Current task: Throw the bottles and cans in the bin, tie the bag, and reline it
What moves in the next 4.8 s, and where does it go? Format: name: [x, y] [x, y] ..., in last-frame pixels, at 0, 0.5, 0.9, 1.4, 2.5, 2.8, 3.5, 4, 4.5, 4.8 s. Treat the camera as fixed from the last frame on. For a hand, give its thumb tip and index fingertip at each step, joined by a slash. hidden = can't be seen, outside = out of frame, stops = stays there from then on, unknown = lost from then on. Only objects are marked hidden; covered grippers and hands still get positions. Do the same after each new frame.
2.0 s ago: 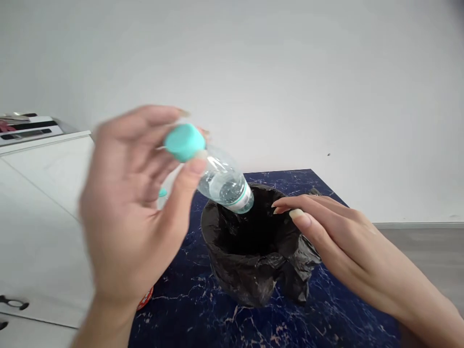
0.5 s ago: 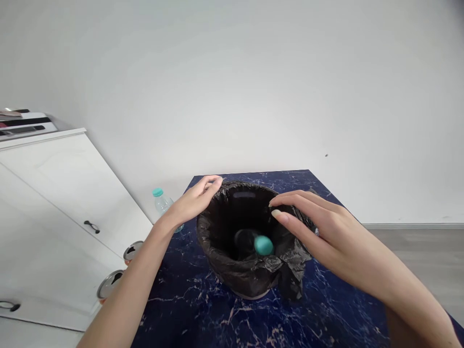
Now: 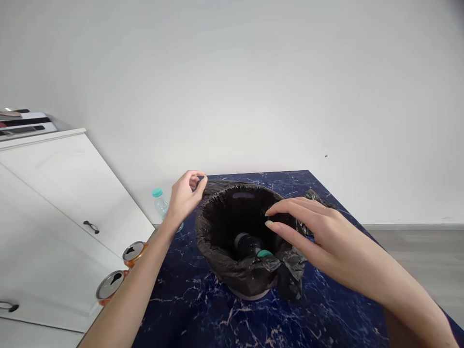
clear plastic bottle with teal cap: [165, 208] [165, 208] [169, 198] hidden [268, 227] stops
orange soda can: [116, 288] [116, 288] [116, 288] [116, 288] [116, 288] [116, 288] [188, 259] [233, 240] [229, 248] [229, 248]
left hand: [207, 179]/[205, 177] [172, 194]/[159, 187] [167, 181]/[160, 169] [225, 168]/[205, 112] [142, 225]/[140, 212] [136, 257]/[113, 245] unknown
right hand: [272, 226]/[264, 217] [271, 227]/[263, 216] [273, 230]/[265, 220] [316, 190]/[289, 189] [291, 226]/[278, 206] [330, 204]/[306, 201] [339, 204]/[317, 207] [339, 205]/[319, 198] [331, 207]/[314, 200] [324, 209]/[308, 203]

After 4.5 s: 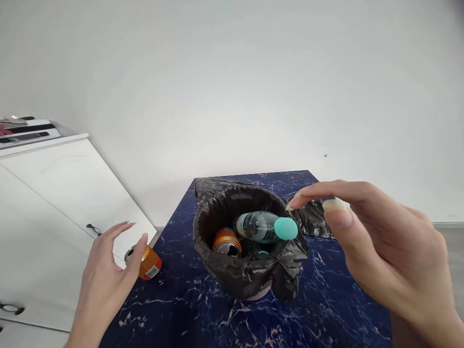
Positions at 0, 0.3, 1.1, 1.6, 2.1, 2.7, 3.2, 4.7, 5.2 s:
orange soda can: [146, 262] [146, 262] [146, 260] [140, 211] [181, 173] [225, 220] stops
black trash bag: [249, 263] [249, 263] [249, 263] [249, 263] [249, 263] [249, 263] [249, 263] hidden [260, 236]
left hand: [150, 234]/[134, 225] [145, 249]/[125, 243] [147, 248]/[133, 245] [146, 219]/[94, 192] [196, 198]/[144, 144] [176, 197]/[157, 163] [187, 184]/[197, 192] unknown
right hand: [318, 207]/[302, 200] [312, 209]/[297, 203] [312, 209]/[294, 204] [311, 211]/[294, 207] [312, 210]/[296, 204] [307, 210]/[292, 203] [286, 188]/[284, 189] unknown

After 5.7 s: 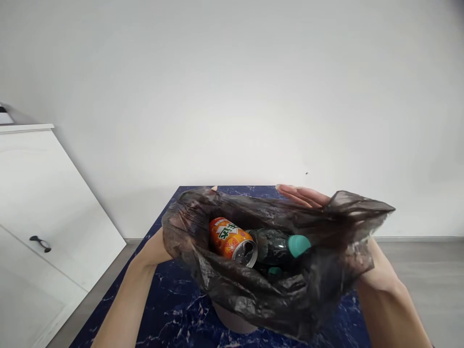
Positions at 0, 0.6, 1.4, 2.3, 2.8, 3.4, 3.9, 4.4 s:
black trash bag: [262, 263] [259, 238] [259, 249] [239, 249] [234, 266] [249, 265] [243, 271] [225, 272]
right hand: [329, 237]/[299, 193] [371, 185]/[374, 192] [304, 240]/[282, 198] [304, 173]/[286, 182] [230, 195]/[249, 228] [220, 211]/[246, 247] [232, 194]/[230, 223] [207, 195]/[221, 231]

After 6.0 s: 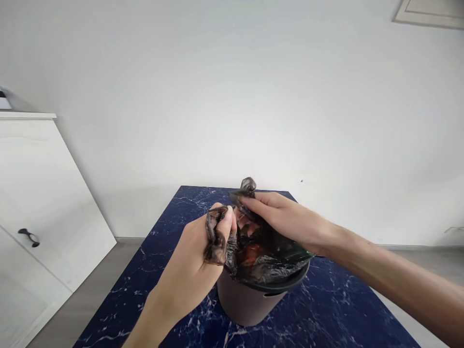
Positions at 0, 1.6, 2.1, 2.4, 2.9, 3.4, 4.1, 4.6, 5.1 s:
black trash bag: [267, 253] [265, 249] [264, 254] [258, 247] [258, 247] [258, 249] [258, 273] [265, 254] [262, 260]
left hand: [235, 214]/[233, 242] [265, 236]/[242, 205] [241, 215]/[254, 210] [231, 205]/[242, 203] [228, 201]/[245, 205] [224, 198]/[236, 229] [242, 240]/[265, 226] [253, 232]/[262, 236] [242, 219]/[245, 218]

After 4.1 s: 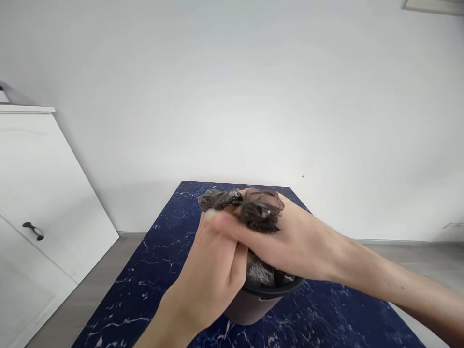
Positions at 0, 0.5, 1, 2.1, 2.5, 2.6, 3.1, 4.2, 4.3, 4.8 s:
black trash bag: [261, 261] [268, 244] [265, 249] [252, 252] [251, 251] [252, 252] [251, 253] [256, 248] [258, 245] [261, 244]
brown plastic bin with dark rim: [254, 286] [254, 286] [254, 286] [254, 286] [254, 286] [254, 286] [254, 286] [254, 286] [246, 280] [258, 279]
left hand: [244, 231]/[267, 217] [255, 222]/[264, 226] [244, 210]/[247, 209] [239, 198]/[231, 220] [232, 197]/[227, 209] [230, 196]/[225, 208] [219, 200]/[214, 209] [205, 194]/[206, 194] [209, 199]/[211, 199] [228, 209]/[229, 191]
right hand: [208, 230]/[226, 243] [255, 192]/[245, 215] [267, 210]/[253, 213] [260, 211]/[259, 223] [268, 232]/[273, 230] [272, 235]/[277, 230] [284, 251]/[286, 252] [249, 207]/[247, 212] [255, 197]/[257, 201] [251, 195]/[250, 197]

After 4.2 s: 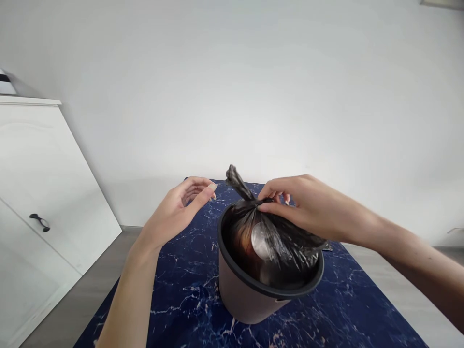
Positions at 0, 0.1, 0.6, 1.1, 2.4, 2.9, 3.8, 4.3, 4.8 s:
black trash bag: [273, 244] [277, 240] [279, 239] [287, 244] hidden [386, 294] [377, 283] stops
brown plastic bin with dark rim: [263, 274] [268, 274] [270, 273] [275, 279] [269, 255] [238, 224] [247, 223] stops
left hand: [217, 189]/[217, 189] [221, 194]/[221, 194] [239, 204]/[239, 187] [241, 204]/[243, 197] [235, 206]/[241, 200] [209, 192]/[210, 180] [245, 198]/[246, 192] [264, 227]/[259, 210] [260, 236]/[256, 211]
right hand: [261, 203]/[259, 208] [269, 192]/[270, 197] [264, 191]/[263, 192] [282, 202]/[279, 206] unknown

